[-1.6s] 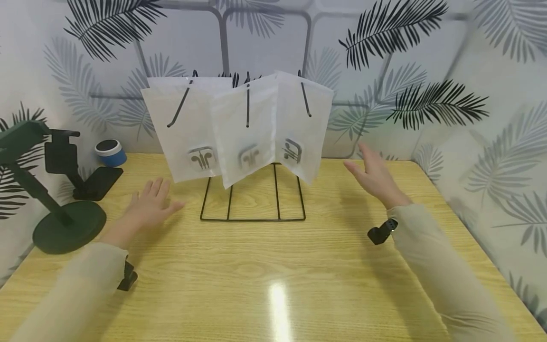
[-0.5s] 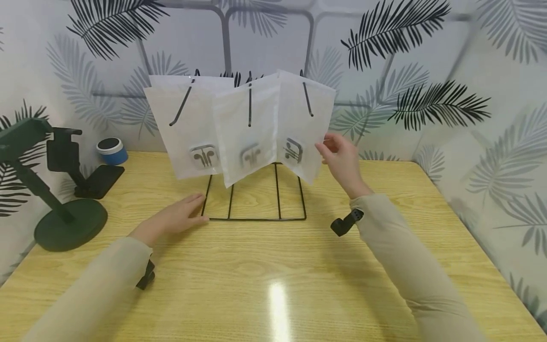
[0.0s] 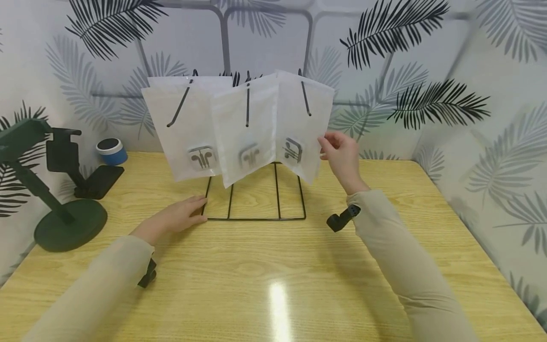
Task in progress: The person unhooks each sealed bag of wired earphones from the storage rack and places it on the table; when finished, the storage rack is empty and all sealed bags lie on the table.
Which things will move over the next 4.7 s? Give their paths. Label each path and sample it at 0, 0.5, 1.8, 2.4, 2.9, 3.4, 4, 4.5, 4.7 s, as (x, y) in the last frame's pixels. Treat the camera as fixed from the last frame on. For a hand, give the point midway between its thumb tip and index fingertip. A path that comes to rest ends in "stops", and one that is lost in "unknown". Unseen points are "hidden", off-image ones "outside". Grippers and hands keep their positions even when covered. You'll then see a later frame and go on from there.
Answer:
sealed bag of black earphones: (303, 125) (303, 127) (311, 141) (314, 156) (318, 163) (325, 171) (359, 188) (387, 180) (385, 179)
right hand: (316, 140) (319, 139) (327, 151) (337, 162) (345, 170) (358, 176) (393, 183) (411, 180) (408, 178)

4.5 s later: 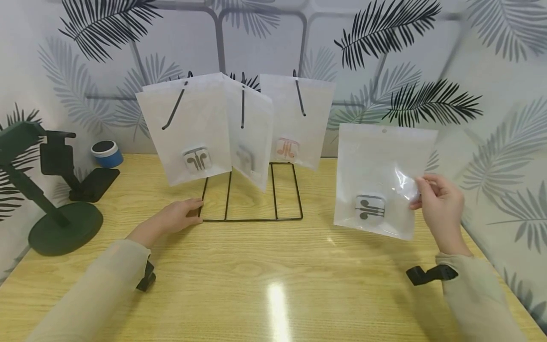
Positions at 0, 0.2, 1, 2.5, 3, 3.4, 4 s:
sealed bag of black earphones: (381, 180) (379, 178) (352, 178) (341, 188) (337, 193) stops
right hand: (405, 179) (402, 177) (373, 172) (357, 182) (361, 175) (350, 152) (319, 138)

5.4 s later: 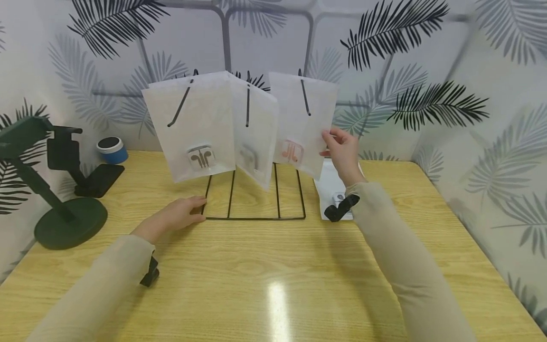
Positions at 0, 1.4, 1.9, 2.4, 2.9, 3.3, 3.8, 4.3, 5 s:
sealed bag of pink earphones: (303, 123) (306, 135) (309, 144) (310, 153) (313, 161) (314, 166) (322, 171) (359, 175) (418, 171)
right hand: (319, 134) (324, 146) (325, 155) (329, 164) (333, 173) (336, 178) (350, 182) (388, 182) (437, 176)

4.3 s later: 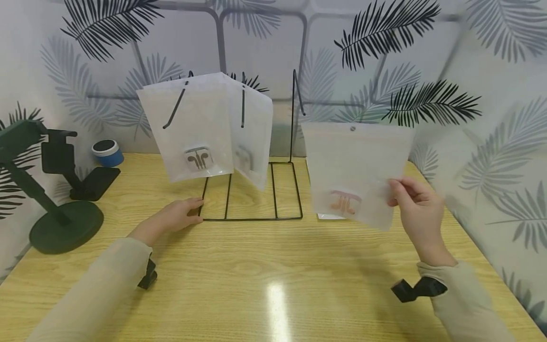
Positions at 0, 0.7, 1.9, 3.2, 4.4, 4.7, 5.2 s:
sealed bag of pink earphones: (355, 174) (412, 169) (416, 174) (401, 189) stops
right hand: (383, 181) (431, 174) (431, 173) (400, 195) (398, 175) (385, 156) (325, 145)

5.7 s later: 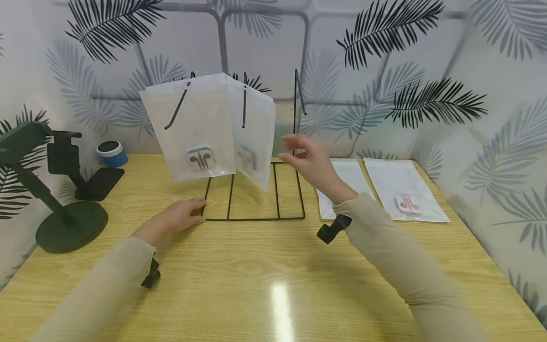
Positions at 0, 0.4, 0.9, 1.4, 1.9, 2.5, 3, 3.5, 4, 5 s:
sealed bag of black earphones: (252, 133) (252, 133) (252, 134) (253, 133) (254, 135) (254, 140) (255, 147) (256, 161) (256, 168) (273, 191)
right hand: (281, 149) (271, 150) (262, 148) (266, 144) (269, 145) (269, 148) (273, 157) (282, 172) (284, 175) (312, 193)

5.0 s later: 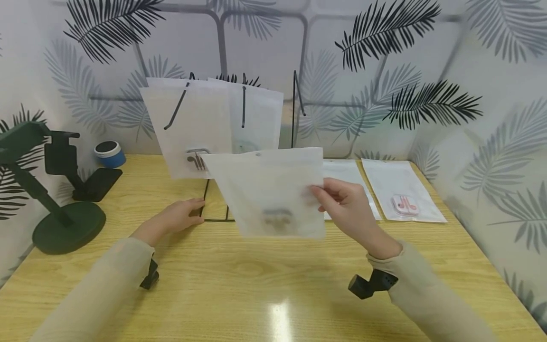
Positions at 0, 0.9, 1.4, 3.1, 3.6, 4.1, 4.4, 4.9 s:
sealed bag of black earphones: (272, 192) (357, 210) (413, 222) hidden (451, 280) (441, 284) stops
right hand: (311, 193) (388, 197) (433, 206) unknown

